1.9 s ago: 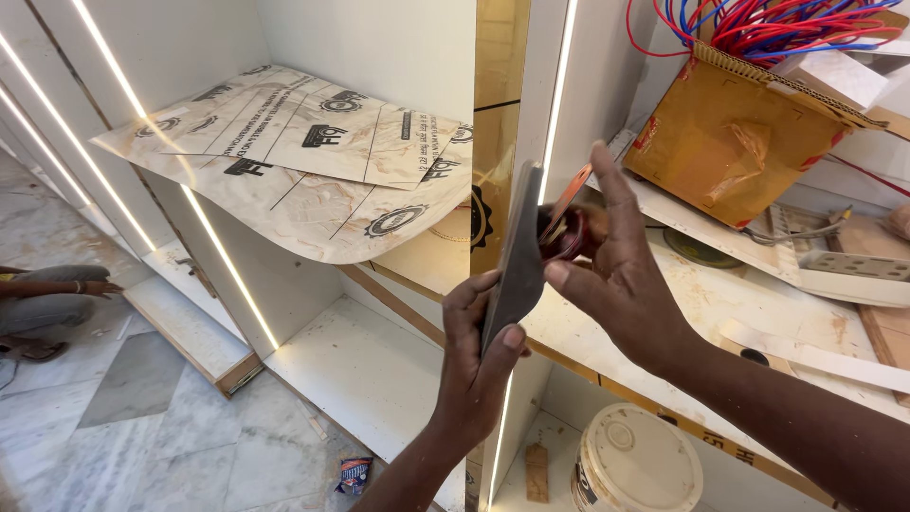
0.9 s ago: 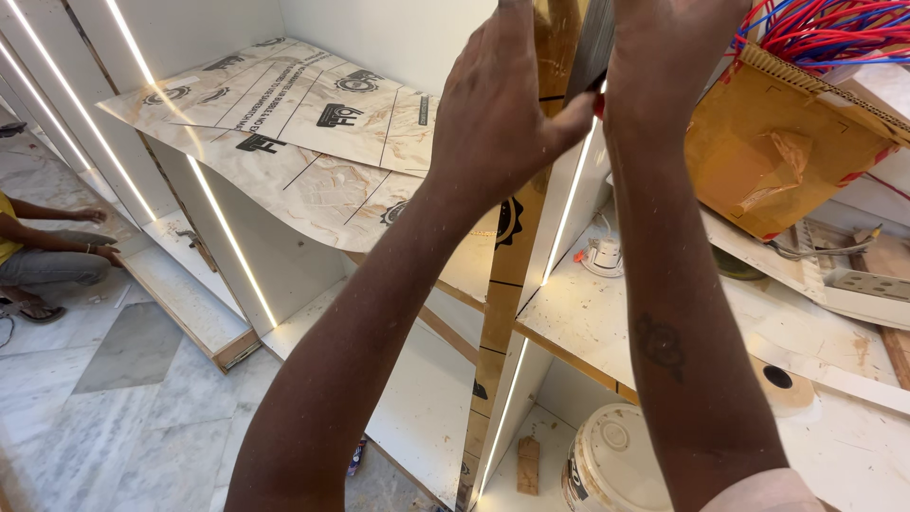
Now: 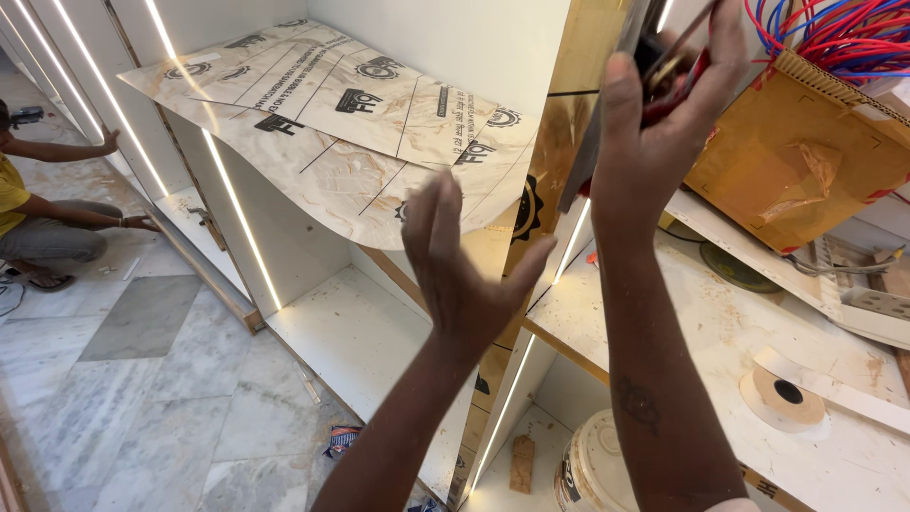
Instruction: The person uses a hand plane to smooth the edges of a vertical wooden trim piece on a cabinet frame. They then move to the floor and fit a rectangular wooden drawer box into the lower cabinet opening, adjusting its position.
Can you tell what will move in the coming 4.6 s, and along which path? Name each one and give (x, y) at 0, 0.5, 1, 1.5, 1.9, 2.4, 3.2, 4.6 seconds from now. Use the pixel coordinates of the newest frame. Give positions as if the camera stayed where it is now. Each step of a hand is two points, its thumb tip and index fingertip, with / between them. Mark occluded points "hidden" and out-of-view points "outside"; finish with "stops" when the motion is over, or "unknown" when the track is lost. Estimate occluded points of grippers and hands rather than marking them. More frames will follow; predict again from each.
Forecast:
metal hand plane with red knob: (647, 78) (650, 61) (610, 145) (587, 184) (639, 66) (638, 4) (588, 179) (572, 222)
large printed marble-pattern laminate sheet: (313, 164) (309, 158) (306, 152) (303, 150) (305, 149) (305, 146) (304, 148) (298, 152)
left hand: (552, 247)/(464, 198) (546, 260)/(454, 178) (539, 192)/(515, 126) (537, 134)/(555, 139) (539, 133)/(554, 146) (538, 128)/(551, 151) (537, 130)/(555, 140) (540, 131)/(559, 120)
right hand: (613, 84)/(712, 29) (615, 68)/(723, 10) (598, 127)/(691, 81) (570, 174)/(664, 132) (610, 98)/(701, 52) (609, 87)/(722, 25) (572, 172)/(660, 131) (559, 206)/(640, 172)

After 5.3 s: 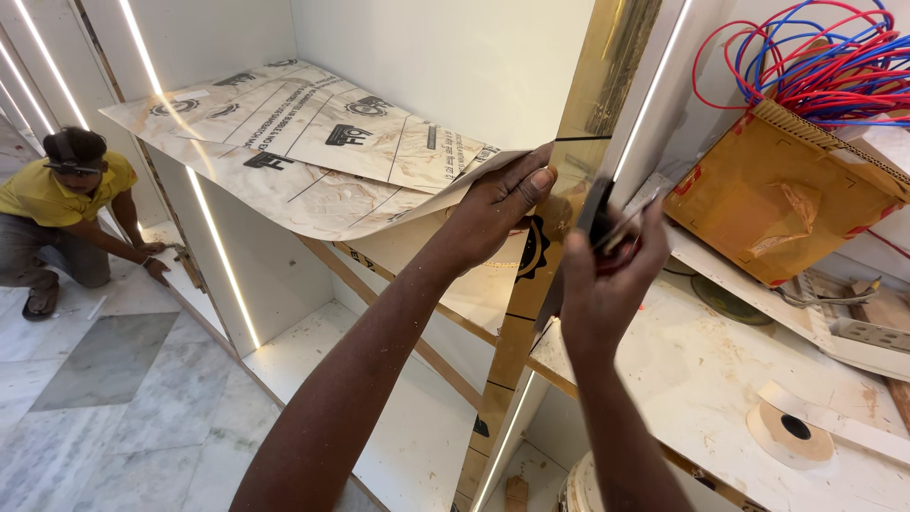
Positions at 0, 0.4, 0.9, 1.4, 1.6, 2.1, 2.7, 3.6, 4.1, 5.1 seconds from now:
metal hand plane with red knob: (590, 242) (665, 59) (640, 75) (604, 218) (626, 114) (633, 161) (603, 207) (619, 191) (623, 133) (545, 464)
large printed marble-pattern laminate sheet: (301, 186) (304, 184) (308, 187) (305, 184) (309, 183) (307, 188) (301, 191) (306, 188) (310, 188) (362, 211)
left hand: (545, 171)/(550, 147) (544, 172)/(552, 151) (545, 173)/(550, 149) (543, 173)/(547, 148) (545, 174)/(547, 150) (546, 175)/(549, 148) (544, 175)/(549, 148) (544, 175)/(554, 154) (545, 182)/(554, 190) (581, 306)/(557, 256)
right hand: (580, 223)/(669, 181) (609, 151)/(708, 106) (654, 63)/(734, 24) (589, 203)/(678, 165) (627, 121)/(728, 78) (606, 177)/(699, 143) (585, 209)/(675, 171) (598, 195)/(682, 166) (642, 96)/(745, 58) (542, 479)/(549, 415)

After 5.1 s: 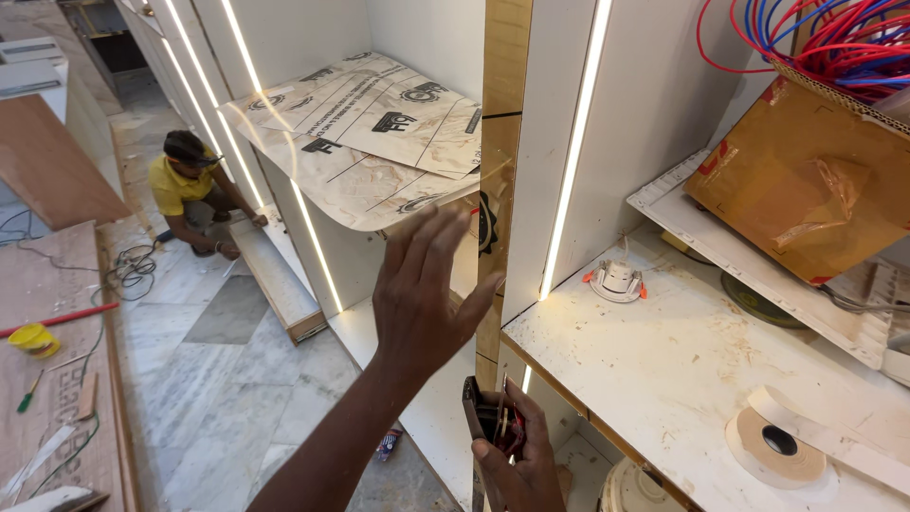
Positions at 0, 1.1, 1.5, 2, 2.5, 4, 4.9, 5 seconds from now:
metal hand plane with red knob: (491, 427) (496, 486) outside (268, 498) (201, 408) (120, 340) (80, 463) (80, 464)
left hand: (497, 274)/(462, 223) (434, 481)/(450, 491) outside outside (164, 390)/(156, 403) (98, 322)/(99, 332) (59, 411)/(52, 421) (51, 394)/(46, 401)
right hand: (478, 437)/(509, 385) (484, 443)/(466, 450) (340, 482)/(311, 504) (232, 476)/(213, 506) (180, 387)/(189, 397) (90, 328)/(103, 323) (81, 441)/(63, 449) (88, 432)/(78, 439)

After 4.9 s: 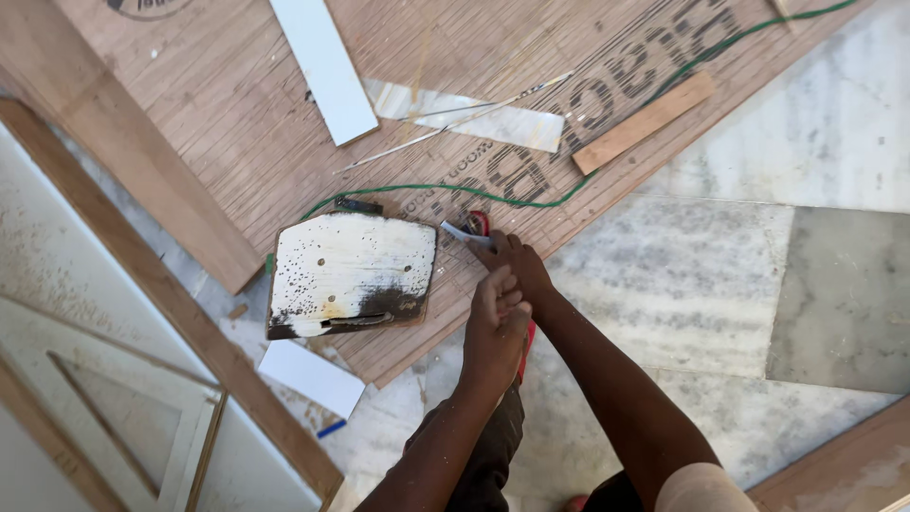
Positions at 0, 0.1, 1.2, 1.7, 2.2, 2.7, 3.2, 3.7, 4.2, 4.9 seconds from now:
metal hand plane with red knob: (471, 232) (466, 233) (451, 214) stops
white-lined plywood drawer box: (846, 469) (846, 469) (846, 469) (846, 469) (846, 469) (846, 469) (846, 469) (846, 469) (833, 477) (818, 448)
left hand: (525, 305)/(508, 268) (564, 314)/(550, 272) outside outside outside outside outside outside outside (769, 506)/(778, 504)
right hand: (491, 269)/(474, 240) (509, 278)/(499, 252) outside outside outside outside outside outside outside outside

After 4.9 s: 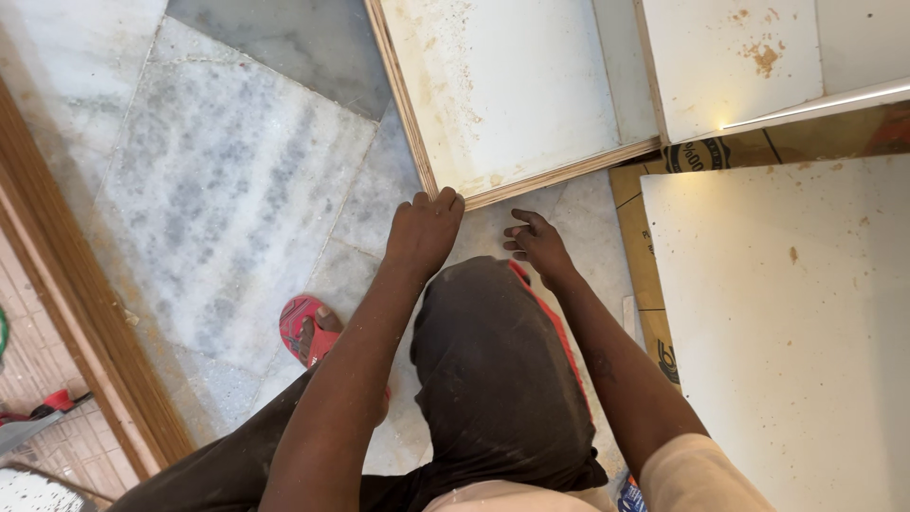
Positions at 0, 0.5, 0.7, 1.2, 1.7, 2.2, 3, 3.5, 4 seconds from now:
white-lined plywood drawer box: (512, 78) (528, 67) (537, 60) (519, 74) (524, 60) (512, 60) (483, 66) (484, 60) (503, 47)
right hand: (517, 231)/(516, 213) (528, 204)/(531, 185) (521, 215)/(530, 190) (535, 236)/(534, 192) (541, 233)/(537, 189) (546, 230)/(540, 186) (527, 234)/(520, 191) (522, 237)/(523, 191) (524, 224)/(539, 189)

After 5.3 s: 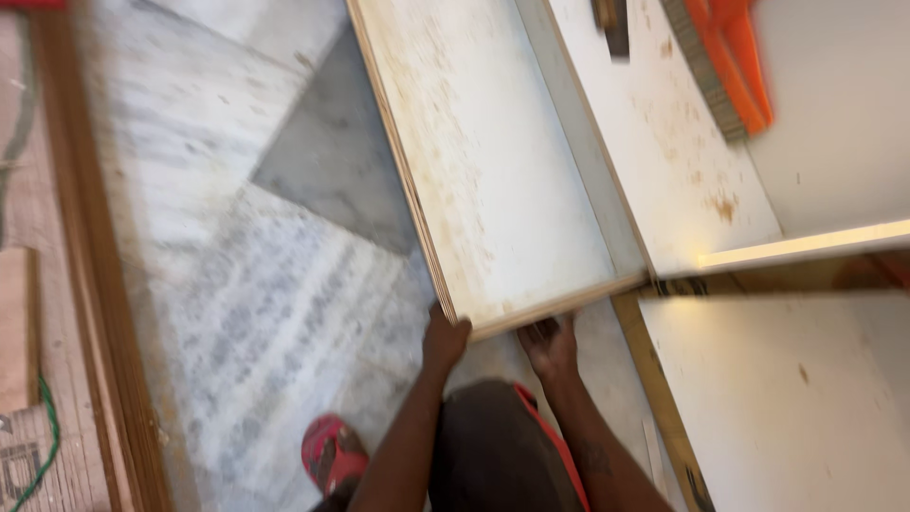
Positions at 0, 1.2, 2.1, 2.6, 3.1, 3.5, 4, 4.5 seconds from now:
white-lined plywood drawer box: (491, 149) (481, 191) (483, 199) (480, 197) stops
left hand: (467, 322)/(437, 300) (446, 331)/(420, 309) (445, 334)/(420, 312) stops
right hand: (576, 312)/(538, 312) (531, 327)/(527, 323) (530, 326)/(530, 324) (534, 329)/(531, 324) (546, 321)/(533, 319) (552, 315)/(529, 323) (539, 297)/(533, 312) (539, 300)/(535, 313)

